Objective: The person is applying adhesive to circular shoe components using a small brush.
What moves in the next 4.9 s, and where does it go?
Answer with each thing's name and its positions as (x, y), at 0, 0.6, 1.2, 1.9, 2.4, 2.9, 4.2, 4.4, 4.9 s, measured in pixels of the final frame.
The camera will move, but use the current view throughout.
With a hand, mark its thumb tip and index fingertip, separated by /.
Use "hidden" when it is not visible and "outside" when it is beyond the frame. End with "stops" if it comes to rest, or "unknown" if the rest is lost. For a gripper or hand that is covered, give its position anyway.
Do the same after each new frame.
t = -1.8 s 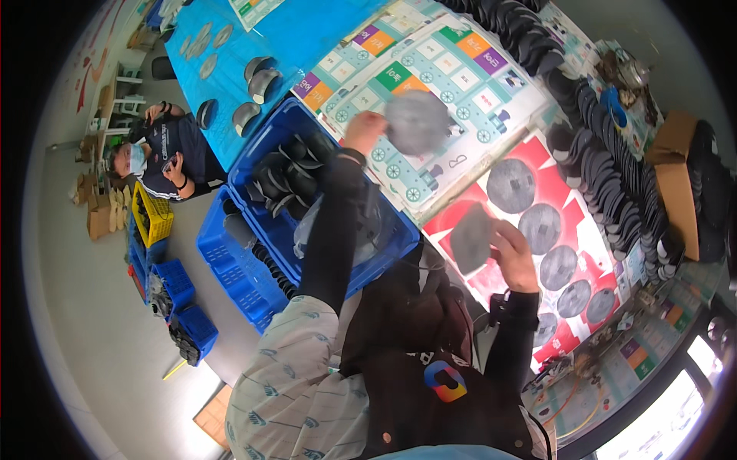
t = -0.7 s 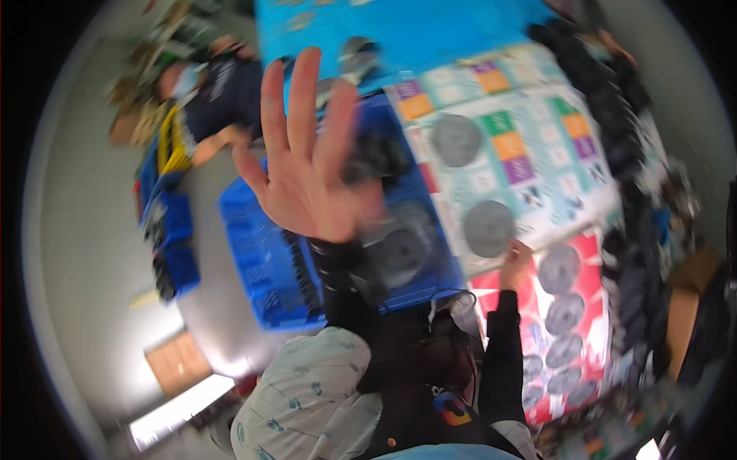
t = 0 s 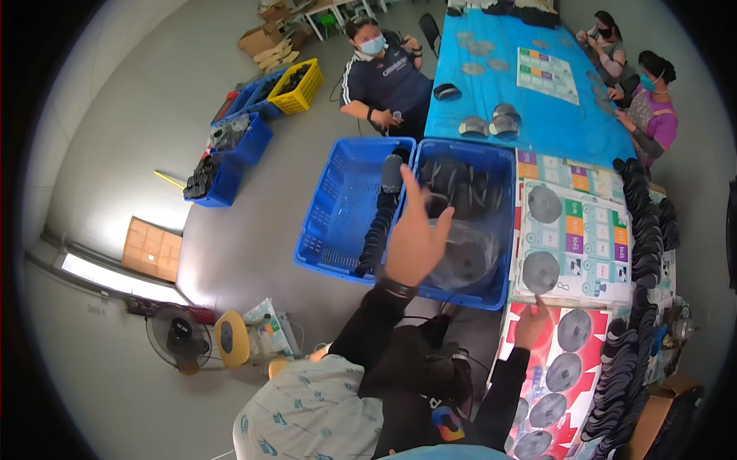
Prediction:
gray round shoe piece: (518, 412) (518, 412) (518, 412) (518, 412) (518, 412) (507, 411) (577, 302) (573, 245) (585, 210)
gray round shoe piece: (495, 447) (495, 447) (495, 447) (495, 447) (495, 447) (493, 447) (530, 426) (565, 344) (578, 269)
left hand: (479, 271)/(471, 202) (434, 243)/(413, 193) (495, 355)/(506, 336) outside (500, 390)/(507, 381) (501, 388)/(502, 381) (554, 293)/(556, 284) (570, 233)/(570, 225) (571, 199)/(570, 192)
right hand: (531, 307)/(538, 297) (498, 374)/(503, 369) outside/(496, 459) outside outside (494, 457)/(502, 456) (535, 433)/(531, 430) (576, 349)/(574, 346) (578, 289)/(578, 291)

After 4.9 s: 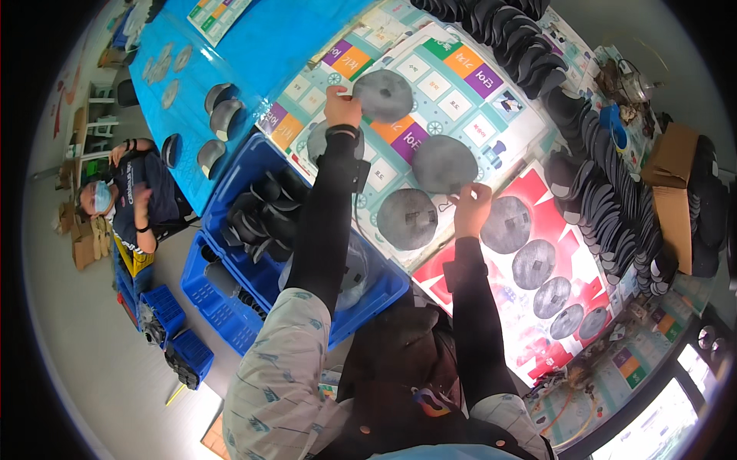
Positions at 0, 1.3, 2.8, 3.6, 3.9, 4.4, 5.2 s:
left hand: (357, 97)/(349, 90) (360, 133)/(345, 124) outside outside outside (445, 356)/(451, 339) (505, 221)/(517, 206)
right hand: (466, 184)/(470, 182) (475, 196)/(481, 186) (341, 457)/(336, 446) outside outside (525, 333)/(507, 338) (543, 266)/(554, 256)

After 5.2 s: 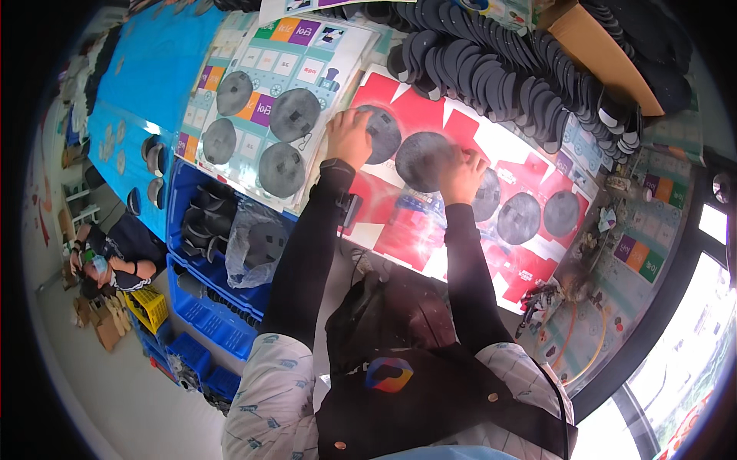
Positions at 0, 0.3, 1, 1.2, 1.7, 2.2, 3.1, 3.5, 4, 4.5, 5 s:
gray round shoe piece: (375, 135) (375, 135) (386, 137) (386, 135) (331, 139) (221, 185) (244, 147) (246, 138) stops
gray round shoe piece: (426, 161) (427, 161) (432, 160) (432, 159) (430, 161) (311, 87) (311, 61) (317, 53) stops
left hand: (364, 130)/(368, 111) (363, 118)/(367, 98) (385, 106)/(379, 103) (386, 107)/(380, 101) (311, 143)/(305, 134) (213, 193)/(207, 179) (237, 172)/(229, 167) (114, 275)/(95, 292) (221, 264)/(205, 246) (195, 315)/(181, 306) (237, 256)/(258, 267)
right hand: (449, 163)/(457, 147) (449, 162)/(456, 149) (459, 147)/(468, 147) (459, 144)/(468, 146) (451, 147)/(445, 143) (335, 76)/(335, 80) (337, 76)/(343, 70) (353, 69)/(359, 59) (155, 391)/(134, 396) (171, 396)/(170, 372) (242, 335)/(226, 310)

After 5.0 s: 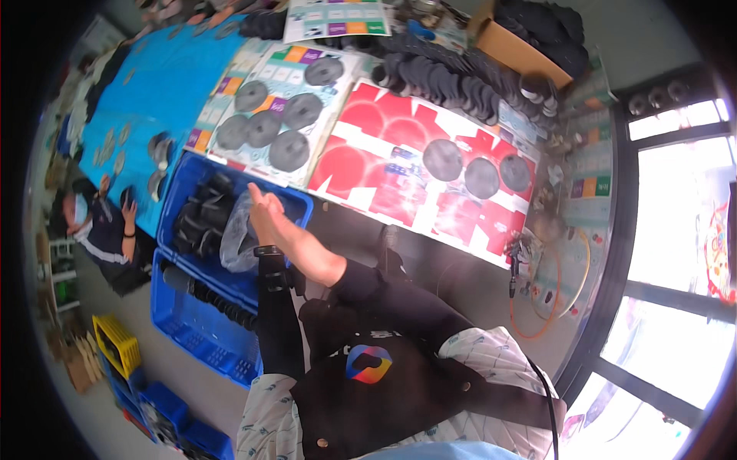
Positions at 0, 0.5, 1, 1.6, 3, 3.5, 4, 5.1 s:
gray round shoe piece: (442, 160) (442, 160) (447, 172) (446, 171) (447, 170) (337, 111) (280, 59) (283, 82)
gray round shoe piece: (481, 178) (481, 178) (481, 178) (481, 178) (480, 187) (462, 126) (330, 74) (310, 81)
left hand: (264, 190)/(277, 211) (424, 163)/(425, 151) (454, 163)/(464, 158) (459, 160)/(459, 157) (459, 158)/(457, 156) (320, 109)/(317, 101) (267, 65)/(262, 63) (301, 83)/(301, 83)
right hand: (279, 208)/(262, 200) (491, 192)/(492, 188) (504, 186)/(504, 179) (502, 199)/(501, 197) (472, 175)/(473, 172) (476, 121)/(473, 122) (343, 69)/(342, 71) (308, 17)/(300, 49)

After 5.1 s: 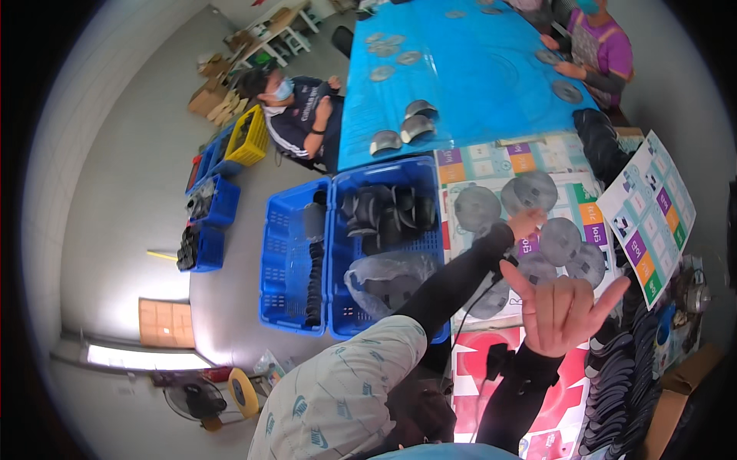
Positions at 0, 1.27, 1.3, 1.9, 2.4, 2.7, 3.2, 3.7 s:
gray round shoe piece: (536, 192) (516, 182) stops
gray round shoe piece: outside outside outside outside outside outside (545, 453) (548, 454)
left hand: (546, 219)/(547, 213) (309, 333)/(302, 308) (304, 326)/(291, 298) (130, 306)/(100, 300) (192, 406)/(196, 372) (348, 382)/(365, 367) (332, 379)/(336, 370) (348, 395)/(351, 392)
right hand: (625, 276)/(568, 329) (227, 382)/(227, 360) (247, 379)/(243, 351) outside outside outside (562, 445)/(572, 436) (564, 446)/(570, 440)

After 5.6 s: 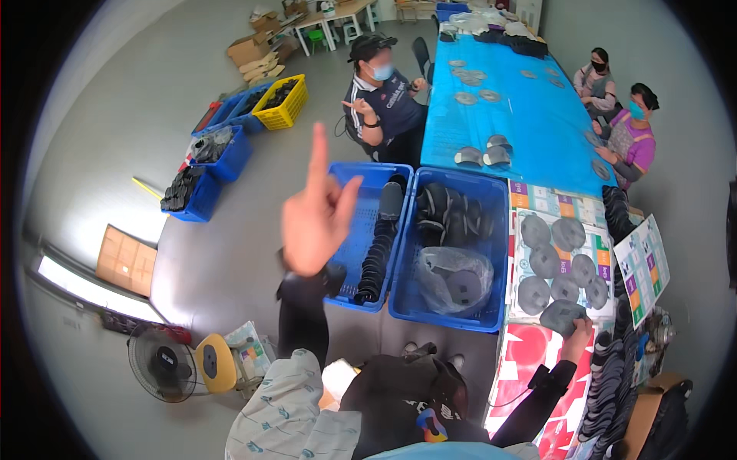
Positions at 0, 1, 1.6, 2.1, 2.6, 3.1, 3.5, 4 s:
gray round shoe piece: (562, 316) (587, 248) stops
left hand: (354, 202)/(325, 139) (433, 217)/(429, 213) (457, 217)/(452, 207) (428, 284)/(428, 271) (381, 297)/(385, 286) (370, 289)/(371, 272) unknown
right hand: (577, 320)/(578, 313) (600, 259)/(598, 258) (535, 250)/(533, 240) (444, 209)/(469, 154) (372, 239)/(393, 173) (368, 198)/(389, 132) (400, 162)/(409, 159) (375, 189)/(416, 137)

